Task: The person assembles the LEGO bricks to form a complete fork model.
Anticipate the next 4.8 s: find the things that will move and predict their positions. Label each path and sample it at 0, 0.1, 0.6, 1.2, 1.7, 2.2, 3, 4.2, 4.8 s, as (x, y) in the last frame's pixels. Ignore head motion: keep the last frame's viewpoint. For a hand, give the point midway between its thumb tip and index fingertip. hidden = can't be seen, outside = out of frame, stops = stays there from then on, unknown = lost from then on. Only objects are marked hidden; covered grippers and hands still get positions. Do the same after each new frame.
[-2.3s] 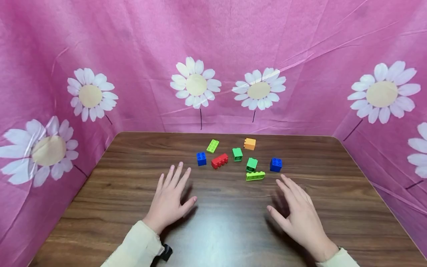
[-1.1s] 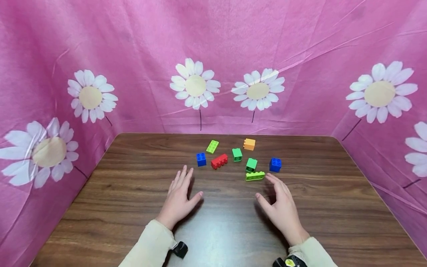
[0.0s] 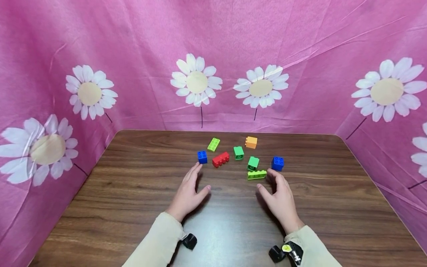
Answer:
lime green flat LEGO plate: (213, 145) (213, 145) (213, 145) (213, 145) (213, 145) (213, 145) (213, 145) (213, 143) (205, 151)
blue square LEGO brick: (202, 157) (202, 157) (202, 157) (202, 157) (202, 157) (200, 154) (193, 144) (192, 139) (192, 140)
left hand: (209, 176) (210, 176) (216, 172) (220, 167) (221, 165) (217, 157) (214, 146) (214, 146) (205, 154)
right hand: (269, 179) (269, 179) (269, 177) (268, 177) (268, 177) (268, 175) stops

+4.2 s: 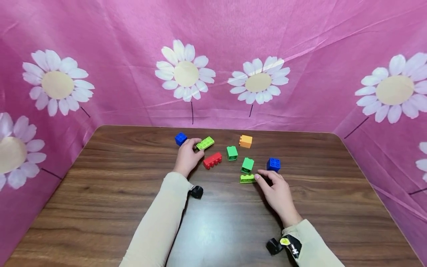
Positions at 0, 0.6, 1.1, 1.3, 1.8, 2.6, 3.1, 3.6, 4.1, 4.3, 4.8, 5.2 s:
lime green flat LEGO plate: (205, 143) (196, 152) (195, 168) (194, 173) (204, 190) (208, 195) stops
lime green flat LEGO plate: (250, 179) (250, 180) (248, 178) (248, 179) (247, 182) (232, 195) stops
left hand: (205, 146) (195, 155) (193, 172) (193, 178) (203, 192) (206, 197) stops
right hand: (262, 175) (261, 178) (259, 182) (260, 182) (257, 187) (242, 198) (241, 199) (241, 198) (241, 198) (241, 198) (241, 197) (248, 182)

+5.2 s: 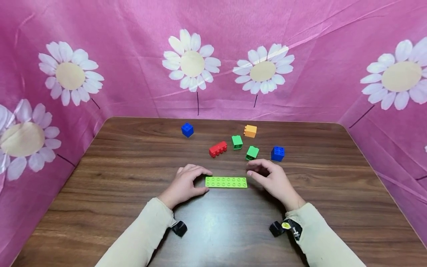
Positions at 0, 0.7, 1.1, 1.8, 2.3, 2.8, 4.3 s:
orange square LEGO brick: (250, 131) (250, 131) (250, 131) (250, 129) (251, 130) (245, 143) (227, 178)
right hand: (253, 170) (264, 147) (261, 137) (257, 126) (258, 130) (253, 146) (234, 184)

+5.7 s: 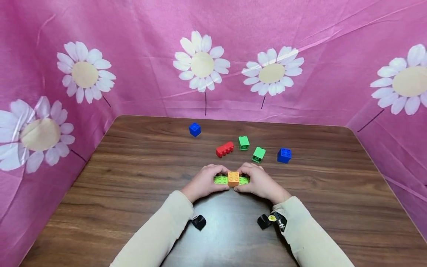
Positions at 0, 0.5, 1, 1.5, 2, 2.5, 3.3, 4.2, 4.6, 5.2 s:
blue square LEGO brick: (284, 156) (284, 156) (284, 156) (284, 156) (284, 156) (284, 156) (284, 156) (284, 155) (283, 158) (275, 168)
left hand: (234, 183) (224, 181) stops
right hand: (239, 186) (246, 184) (250, 183) (255, 174) (273, 158) (288, 151) (293, 150) (290, 154) (289, 157) (280, 166)

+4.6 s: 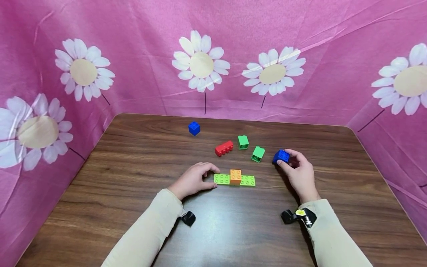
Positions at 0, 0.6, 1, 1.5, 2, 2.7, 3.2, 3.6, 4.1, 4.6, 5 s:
blue square LEGO brick: (194, 128) (194, 128) (194, 128) (194, 128) (194, 128) (194, 127) (193, 129) (193, 136) (196, 149) (198, 166) (214, 187)
blue square LEGO brick: (282, 157) (274, 167) (266, 171) (265, 171) (264, 171) (264, 170) (265, 170) (265, 170) (266, 177) (261, 187) (254, 192)
left hand: (223, 181) (223, 181) (222, 181) (207, 155) (194, 136) (195, 127) (194, 130) (194, 137) (197, 151) (200, 167) (216, 188)
right hand: (288, 156) (279, 165) (272, 170) (270, 170) (269, 170) (270, 170) (271, 170) (271, 169) (271, 177) (266, 186) (258, 191)

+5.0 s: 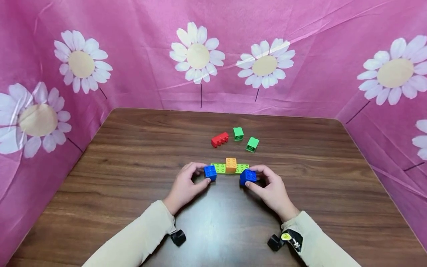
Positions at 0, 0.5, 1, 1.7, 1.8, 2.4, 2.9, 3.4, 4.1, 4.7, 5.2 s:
blue square LEGO brick: (210, 174) (228, 188) (225, 190) (230, 193) (230, 193) (221, 179) (200, 157) (188, 149) stops
blue square LEGO brick: (248, 177) (241, 181) (231, 187) (232, 185) (231, 186) (220, 172) (199, 150) (187, 142) stops
left hand: (212, 176) (231, 192) (231, 194) (233, 194) (233, 193) (222, 179) (201, 157) (189, 149) (188, 147) (205, 149) (224, 167)
right hand: (252, 178) (244, 183) (234, 189) (234, 189) (233, 189) (241, 179) (249, 169) (258, 154) (262, 141) (260, 141) (259, 146)

